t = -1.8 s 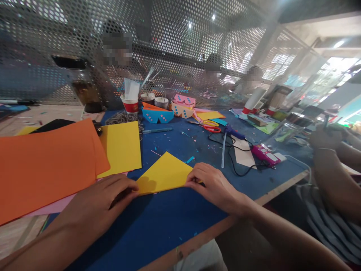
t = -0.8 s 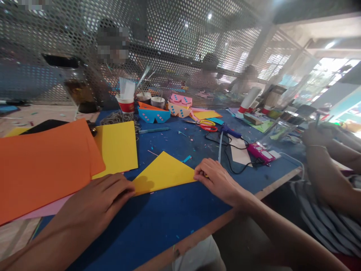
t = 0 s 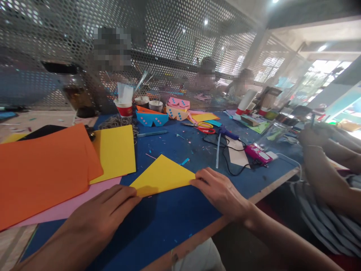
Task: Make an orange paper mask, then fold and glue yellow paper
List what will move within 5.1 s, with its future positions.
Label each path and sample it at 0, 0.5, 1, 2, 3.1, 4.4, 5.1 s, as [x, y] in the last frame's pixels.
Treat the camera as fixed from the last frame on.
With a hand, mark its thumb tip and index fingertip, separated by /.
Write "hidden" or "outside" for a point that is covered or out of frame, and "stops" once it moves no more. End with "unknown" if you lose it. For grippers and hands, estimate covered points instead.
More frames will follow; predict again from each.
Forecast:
left hand: [121, 209]/[143, 202] [141, 211]/[151, 195] [144, 212]/[155, 195] [146, 220]/[153, 196] [124, 213]/[139, 201] [133, 200]/[134, 195] [138, 195]/[138, 194]
right hand: [198, 185]/[191, 186] [200, 189]/[192, 190] [190, 193]/[185, 188] [177, 203]/[172, 192] [198, 185]/[195, 184] [194, 179]/[194, 181] [185, 182]/[183, 183]

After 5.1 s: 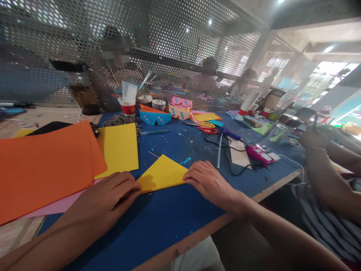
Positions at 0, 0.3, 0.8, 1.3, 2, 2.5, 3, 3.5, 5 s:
left hand: [140, 192]/[140, 191] [142, 194]/[140, 195] [145, 190]/[142, 196] [148, 186]/[144, 192] [147, 185]/[144, 191] [140, 198]/[152, 194] [151, 203]/[161, 189] [150, 201]/[160, 189] unknown
right hand: [186, 181]/[185, 181] [183, 180]/[185, 183] [178, 187]/[180, 185] [177, 182]/[181, 183] [180, 181]/[181, 181] [186, 178]/[184, 180] [195, 174]/[187, 176] [166, 211]/[159, 195] [205, 193]/[197, 186]

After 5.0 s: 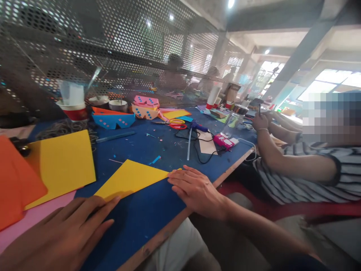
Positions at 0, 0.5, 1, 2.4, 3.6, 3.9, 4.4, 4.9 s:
right hand: [174, 187]/[166, 182] [174, 189]/[166, 183] [174, 187]/[165, 183] [164, 181]/[163, 182] [162, 175]/[162, 177] [161, 176]/[161, 179] [160, 181]/[161, 182] [152, 192]/[149, 186]

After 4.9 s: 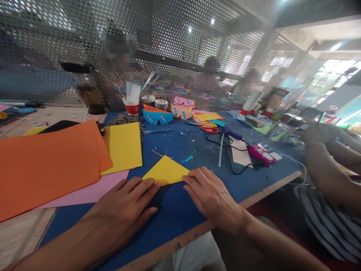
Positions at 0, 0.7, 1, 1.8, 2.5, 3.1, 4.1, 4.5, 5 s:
yellow paper triangle: [165, 172] [165, 171] [166, 171] [166, 172] [164, 174] [153, 169] [169, 179] [169, 176] [167, 168]
left hand: [154, 205]/[162, 186] [154, 206]/[160, 187] [154, 210]/[158, 189] [133, 217]/[136, 195] [129, 213]/[133, 198] [155, 187]/[158, 178] [166, 165]/[156, 172] [167, 169]/[154, 178] [158, 168]/[156, 167]
right hand: [186, 188]/[182, 182] [187, 188]/[181, 184] [200, 183]/[192, 180] [204, 182]/[197, 177] [178, 184]/[178, 182] [172, 180]/[172, 182] [153, 148]/[163, 152] [161, 145]/[165, 153] [166, 138]/[169, 146]

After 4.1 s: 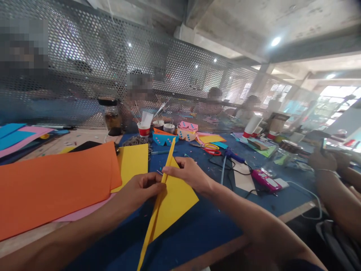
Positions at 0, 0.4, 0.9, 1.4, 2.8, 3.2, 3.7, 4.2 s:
yellow paper triangle: [171, 200] [171, 197] [170, 189] [169, 189] [167, 184] [169, 195] stops
blue hot glue gun: [233, 155] [233, 155] [233, 155] [233, 155] [233, 155] [232, 151] [229, 152] [232, 138]
left hand: [169, 186]/[160, 192] [170, 190]/[158, 198] [162, 189]/[160, 188] [162, 188]/[157, 188] [158, 182]/[150, 184] [160, 189]/[154, 192] [159, 191]/[155, 192] [159, 188]/[157, 189]
right hand: [160, 170]/[167, 174] [166, 167]/[170, 174] [171, 160]/[174, 168] [173, 160]/[175, 168] [187, 151]/[187, 158] [232, 151]/[232, 148] [231, 156]/[234, 152] [229, 142]/[229, 140]

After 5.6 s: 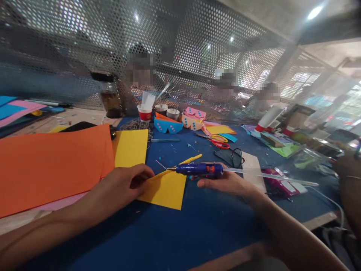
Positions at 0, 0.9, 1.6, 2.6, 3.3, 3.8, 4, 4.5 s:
yellow paper triangle: [165, 188] [167, 195] [167, 196] [168, 196] [167, 194] stops
blue hot glue gun: [199, 170] [184, 183] [183, 183] [181, 183] [186, 180] [190, 178] [192, 177] [193, 176]
right hand: [197, 185]/[192, 180] [184, 197]/[187, 192] [183, 195]/[188, 192] [183, 193]/[185, 189] [188, 191]/[189, 187] [192, 188]/[195, 186] [192, 187]/[194, 183] [195, 188]/[194, 182]

